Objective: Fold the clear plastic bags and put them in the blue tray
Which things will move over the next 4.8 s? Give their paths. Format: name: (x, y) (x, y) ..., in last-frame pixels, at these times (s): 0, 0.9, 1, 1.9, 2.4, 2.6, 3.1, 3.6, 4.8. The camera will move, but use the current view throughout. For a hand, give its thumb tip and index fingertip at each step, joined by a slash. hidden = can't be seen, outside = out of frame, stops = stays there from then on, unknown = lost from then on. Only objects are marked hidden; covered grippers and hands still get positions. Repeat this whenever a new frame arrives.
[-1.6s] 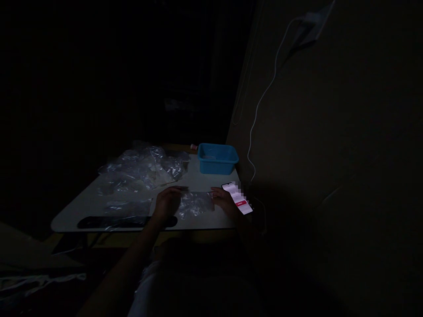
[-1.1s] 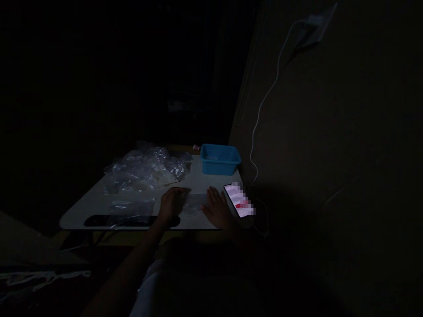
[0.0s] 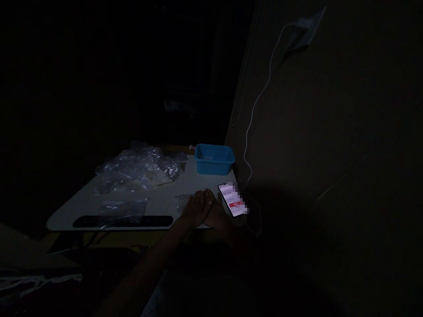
clear plastic bag: (188, 203) (198, 200) (198, 201) (194, 202) (193, 202) (193, 202) (193, 202) (193, 202) (189, 199)
left hand: (211, 203)/(207, 195) (198, 206)/(201, 198) (197, 206)/(200, 198) (185, 203)/(182, 192) (186, 203)/(183, 192) unknown

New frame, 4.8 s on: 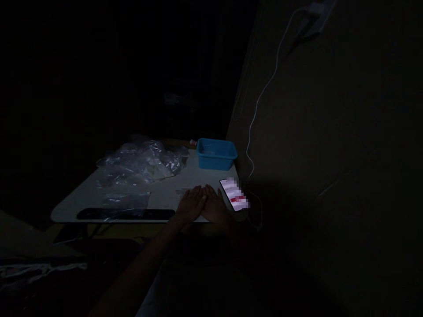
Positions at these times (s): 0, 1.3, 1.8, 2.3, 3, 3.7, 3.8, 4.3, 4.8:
clear plastic bag: (190, 193) (194, 197) (193, 196) (201, 183) (196, 195) (196, 194) (197, 193) (194, 190) (200, 194)
left hand: (203, 199)/(204, 191) (185, 196)/(183, 185) (185, 196)/(184, 183) (174, 186)/(177, 180) (184, 193)/(187, 183) (188, 196)/(189, 187) (189, 196)/(190, 186) (206, 199)/(206, 191) (194, 197)/(196, 188)
right hand: (200, 205)/(202, 189) (205, 196)/(205, 184) (207, 197)/(209, 194) (209, 176)/(208, 176) (210, 201)/(201, 203) (198, 204)/(206, 189) (198, 204)/(206, 189) (201, 205)/(205, 189) (197, 206)/(207, 189)

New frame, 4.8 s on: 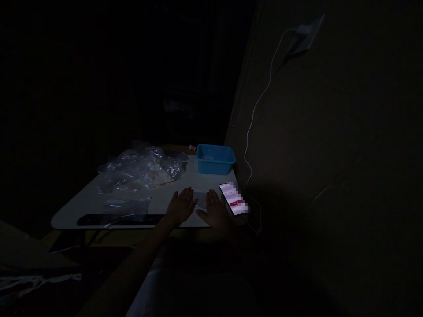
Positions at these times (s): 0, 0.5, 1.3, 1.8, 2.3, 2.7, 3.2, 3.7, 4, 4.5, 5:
clear plastic bag: (200, 199) (199, 197) (197, 196) (194, 202) (196, 210) (196, 207) (197, 209) (197, 207) (196, 206) (195, 206) (199, 203)
left hand: (194, 202)/(196, 193) (190, 199)/(190, 189) (182, 192)/(183, 182) (190, 230)/(195, 213) (183, 223)/(190, 215) (186, 215)/(189, 216) (186, 210)/(188, 211) (188, 208)/(185, 200) (187, 209)/(186, 202) (186, 205)/(187, 200) (195, 211)/(196, 196)
right hand: (197, 210)/(207, 194) (204, 209)/(207, 193) (209, 202)/(207, 195) (199, 233)/(196, 212) (202, 225)/(198, 223) (204, 216)/(203, 218) (203, 209)/(202, 214) (204, 206)/(204, 210) (205, 205)/(203, 209) unknown

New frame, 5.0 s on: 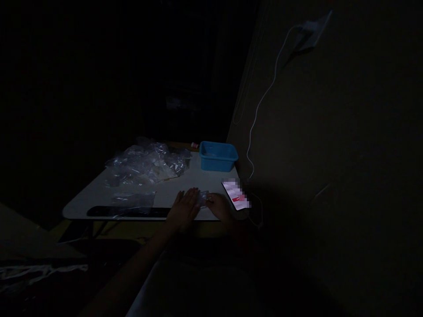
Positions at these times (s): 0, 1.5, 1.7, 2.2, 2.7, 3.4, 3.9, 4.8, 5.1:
right hand: (206, 201)/(204, 197) (194, 207)/(194, 194) (194, 207)/(193, 195) (194, 207)/(194, 194) (195, 206)/(195, 192) (195, 205)/(197, 193) (194, 205)/(196, 193) (198, 204)/(199, 189) (196, 205)/(198, 192)

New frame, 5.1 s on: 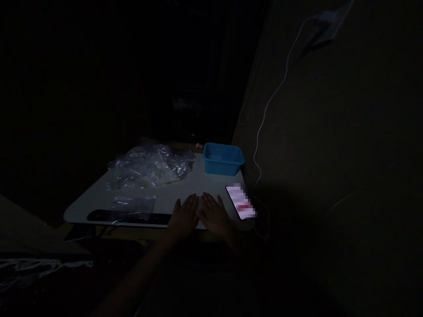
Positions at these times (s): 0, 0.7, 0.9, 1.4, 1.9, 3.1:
clear plastic bag: (199, 205) hidden hidden hidden (204, 203) (201, 193)
right hand: (197, 212)/(200, 198) (196, 212)/(199, 198) (196, 212)/(200, 197) (196, 212)/(199, 197) (225, 193)/(218, 191) (208, 194)/(208, 185)

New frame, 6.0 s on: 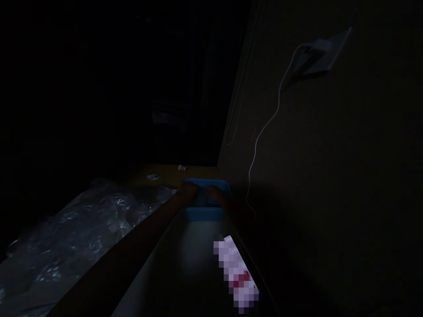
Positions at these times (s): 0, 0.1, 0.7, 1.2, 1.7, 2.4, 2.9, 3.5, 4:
clear plastic bag: outside outside outside outside outside (175, 255) (177, 258) (186, 259) (179, 261)
left hand: (196, 193)/(195, 196) (193, 187)/(192, 191) (150, 261)/(151, 258) (147, 268)/(148, 265) (134, 290)/(111, 276) (158, 268)/(162, 259) (172, 286)/(185, 257) (171, 280)/(179, 255) (181, 282)/(185, 268)
right hand: (205, 198)/(203, 198) (207, 194)/(203, 194) (182, 250)/(176, 240) (179, 270)/(175, 256) (180, 271)/(176, 258) (184, 282)/(179, 265) (180, 285)/(183, 268) (190, 274)/(189, 274) (186, 282)/(185, 269)

